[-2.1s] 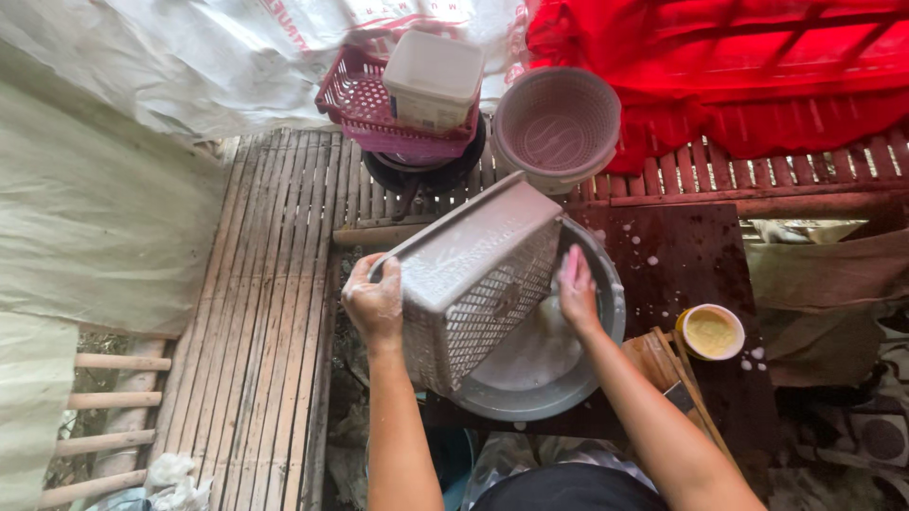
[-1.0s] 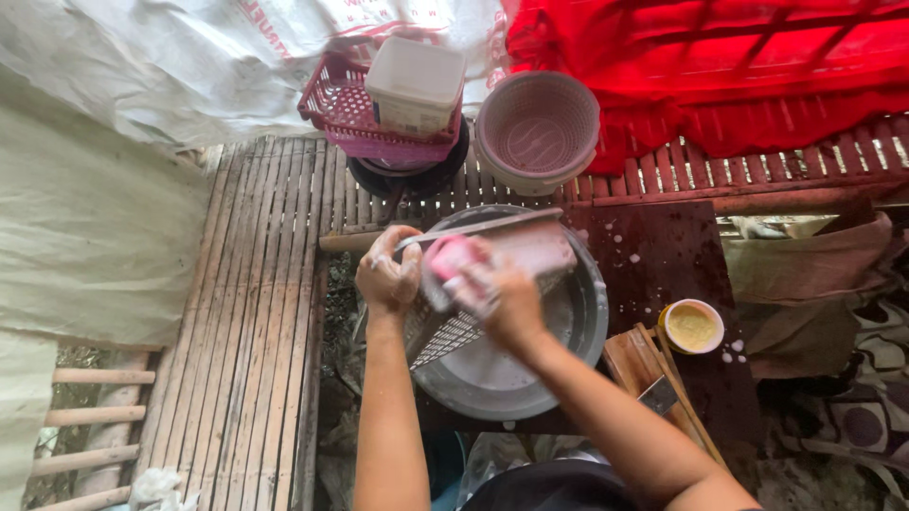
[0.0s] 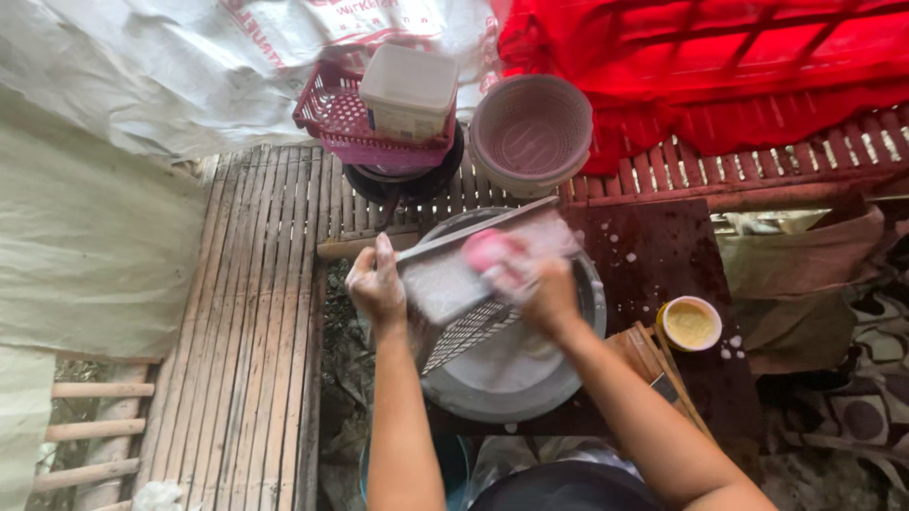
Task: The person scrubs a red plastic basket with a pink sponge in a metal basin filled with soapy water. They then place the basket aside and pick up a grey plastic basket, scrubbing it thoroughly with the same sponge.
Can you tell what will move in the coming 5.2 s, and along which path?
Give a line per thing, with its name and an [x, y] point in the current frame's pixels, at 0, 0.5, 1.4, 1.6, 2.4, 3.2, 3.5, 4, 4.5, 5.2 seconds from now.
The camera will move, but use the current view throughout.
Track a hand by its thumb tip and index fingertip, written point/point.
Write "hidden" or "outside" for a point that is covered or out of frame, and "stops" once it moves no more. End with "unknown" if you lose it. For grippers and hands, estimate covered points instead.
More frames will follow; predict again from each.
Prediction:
grey perforated plastic basket: [476, 287] [489, 292] [494, 278] [495, 291] [463, 256] [468, 262] [470, 271] [473, 281] [472, 254] [465, 264]
pink scrub brush: [490, 253] [564, 226] [584, 176] [549, 171] [541, 250] [447, 244] [446, 229] [446, 204] [470, 205] [451, 254]
left hand: [386, 236]/[397, 262] [443, 252]/[428, 260] [419, 294]/[411, 275] [491, 254]/[476, 237] [423, 260]/[428, 261] [414, 210]/[436, 226] [412, 218]/[432, 229] [412, 217]/[422, 216] [416, 232]/[408, 231] [386, 265]/[396, 270]
right hand: [490, 277]/[493, 266] [548, 236]/[556, 226] [595, 187]/[584, 167] [568, 186]/[558, 165] [531, 260]/[546, 231] [460, 285]/[449, 259] [460, 270]/[452, 242] [446, 240]/[444, 212] [472, 246]/[475, 220] [459, 280]/[462, 255]

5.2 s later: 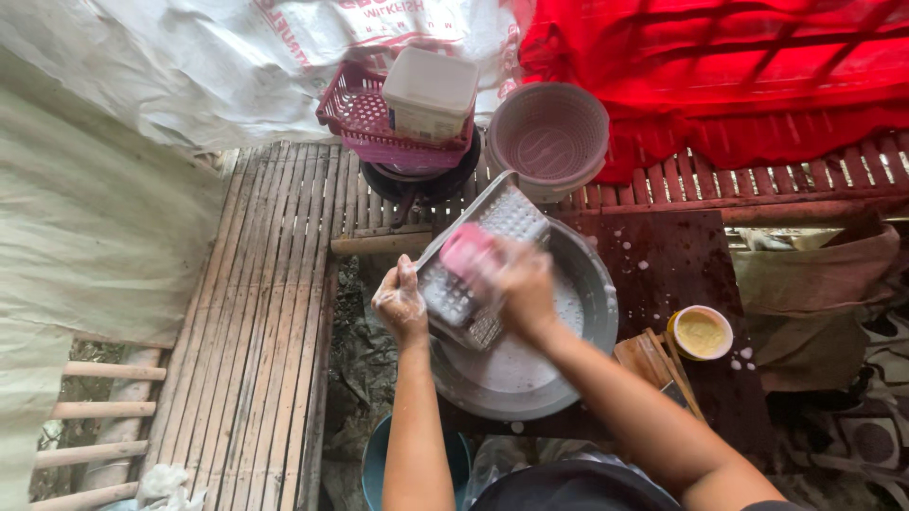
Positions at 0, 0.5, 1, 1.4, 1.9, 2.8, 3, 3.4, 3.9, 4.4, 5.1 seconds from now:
grey perforated plastic basket: [480, 263] [486, 259] [473, 260] [457, 262] [462, 265] [454, 285] [451, 289] [453, 288] [455, 285] [454, 287] [475, 275]
pink scrub brush: [467, 251] [497, 253] [524, 208] [504, 213] [466, 237] [519, 270] [507, 287] [516, 290] [493, 221] [532, 264] [523, 253]
left hand: [404, 260]/[412, 265] [448, 229]/[431, 242] [427, 233]/[415, 249] [410, 234]/[400, 253] [397, 233]/[389, 253] [423, 251]/[375, 252] [412, 249]/[377, 264] [414, 250]/[377, 263] [414, 253]/[380, 265] [409, 257]/[375, 266] [401, 243]/[394, 243]
right hand: [474, 277]/[477, 253] [489, 275]/[502, 250] [512, 223]/[524, 202] [492, 233]/[503, 212] [461, 266]/[466, 237] [520, 281]/[525, 260] [499, 296]/[507, 269] [507, 303]/[510, 274] [484, 231]/[492, 207] [528, 268]/[532, 252] [547, 288]/[553, 278]

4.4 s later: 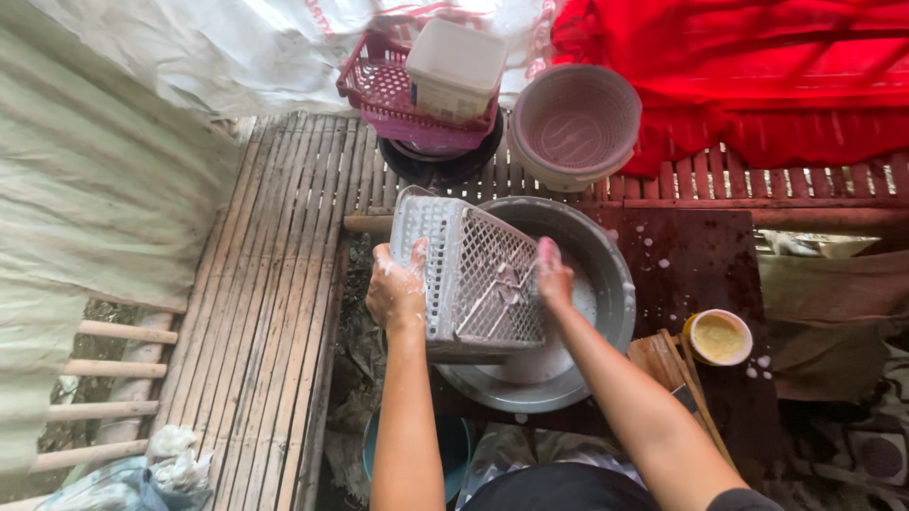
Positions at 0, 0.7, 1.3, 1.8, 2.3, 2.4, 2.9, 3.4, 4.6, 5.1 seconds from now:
grey perforated plastic basket: [467, 277] [490, 266] [465, 273] [463, 276] [479, 280] [483, 275] [489, 276] [497, 286] [482, 270] [492, 284]
pink scrub brush: [547, 255] [540, 245] [530, 230] [511, 224] [483, 232] [509, 236] [561, 242] [556, 245] [536, 274] [499, 219]
left hand: [423, 244]/[388, 251] [416, 230]/[408, 229] [439, 202]/[421, 214] [454, 206]/[436, 217] [450, 199]/[447, 210] [438, 203]/[442, 222] [455, 223]/[450, 239] [461, 247]/[456, 264] [447, 279]/[427, 246] [477, 281]/[474, 244]
right hand: [543, 260]/[548, 243] [561, 281]/[567, 271] [525, 245]/[529, 222] [510, 250]/[510, 223] [487, 265]/[487, 231] [508, 260]/[511, 231] [554, 256]/[561, 240] [550, 265]/[557, 247] [522, 297]/[512, 275] [488, 244]/[493, 216]

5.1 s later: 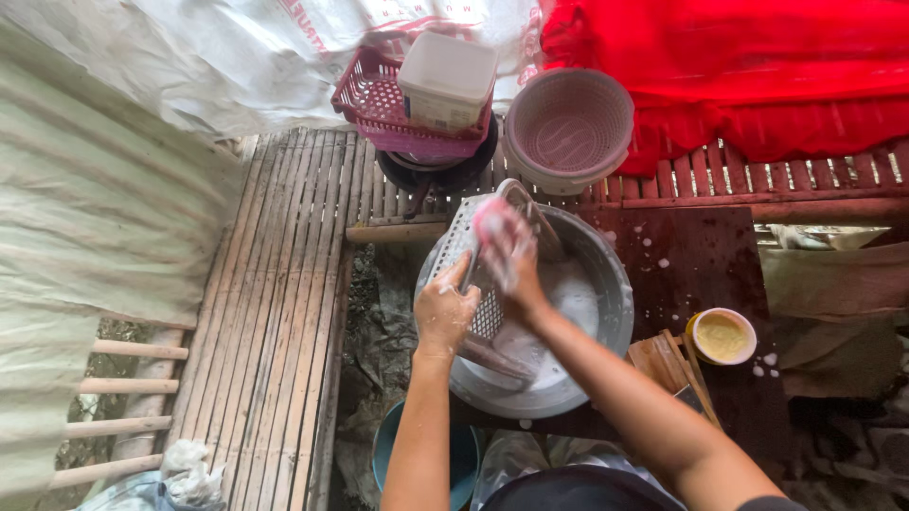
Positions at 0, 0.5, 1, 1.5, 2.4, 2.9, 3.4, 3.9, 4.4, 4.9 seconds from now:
grey perforated plastic basket: [487, 288] [482, 299] [474, 319] [465, 297] [507, 271] [505, 273] [507, 279] [492, 279] [465, 305] [465, 314]
pink scrub brush: [493, 223] [514, 183] [527, 235] [573, 243] [513, 196] [499, 196] [564, 172] [534, 176] [508, 218] [503, 232]
left hand: [473, 285]/[468, 249] [477, 276]/[468, 237] [464, 273]/[461, 241] [435, 295]/[441, 262] [480, 242]/[468, 241] [476, 257]/[467, 255] [480, 273]/[472, 263] [463, 274]/[450, 255] [459, 268]/[451, 246] [463, 274]/[456, 254]
right hand: [483, 249]/[487, 221] [512, 201]/[515, 167] [516, 257]/[532, 226] [563, 238]/[567, 232] [504, 226]/[520, 162] [489, 228]/[490, 198] [557, 183]/[572, 158] [533, 190]/[547, 151] [497, 231]/[500, 200] [492, 252]/[518, 220]

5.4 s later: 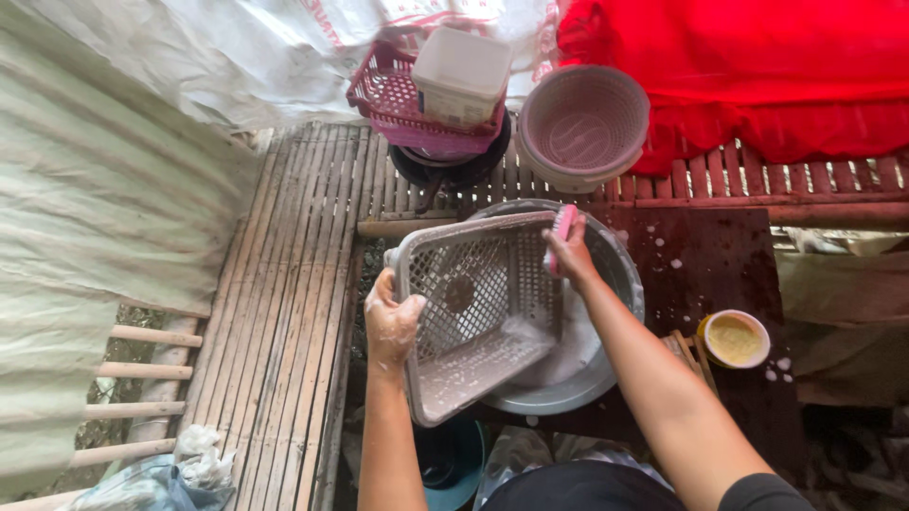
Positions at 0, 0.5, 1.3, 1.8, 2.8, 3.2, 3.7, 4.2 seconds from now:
grey perforated plastic basket: [473, 309] [503, 245] [475, 267] [476, 284] [472, 298] [496, 303] stops
pink scrub brush: [561, 236] [578, 132] [557, 295] [565, 299] [564, 296] [464, 320] [492, 306] [512, 298]
left hand: [415, 296]/[412, 283] [439, 336]/[417, 305] [422, 301]/[392, 297] [430, 308]/[403, 274] [428, 307]/[403, 260] [433, 325]/[410, 281] stops
right hand: [547, 232]/[573, 205] [559, 167]/[591, 89] [552, 273]/[590, 254] [548, 289]/[584, 279] [561, 304]/[576, 278] [477, 310]/[471, 305] [494, 330]/[497, 314] [504, 321]/[514, 309]

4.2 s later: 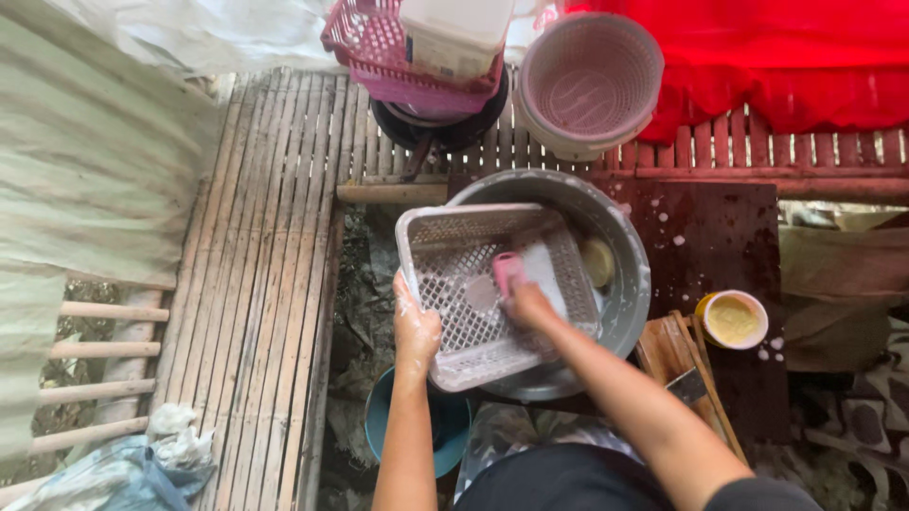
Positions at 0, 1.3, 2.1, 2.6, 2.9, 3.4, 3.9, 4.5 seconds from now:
pink scrub brush: [507, 274] [481, 254] [461, 282] [466, 329] [472, 329] [531, 261] [554, 255] [539, 305]
left hand: [424, 312]/[402, 262] [418, 301]/[402, 249] [417, 298]/[404, 244] [413, 296]/[396, 247] [415, 297]/[401, 248] [418, 301]/[404, 252] [414, 299]/[397, 253] [411, 296]/[395, 251]
right hand: [498, 299]/[508, 286] [486, 276]/[475, 255] [468, 310]/[469, 288] [481, 334]/[465, 325] [491, 335]/[468, 334] [514, 277]/[533, 259] [568, 273]/[562, 254] [543, 331]/[550, 310]

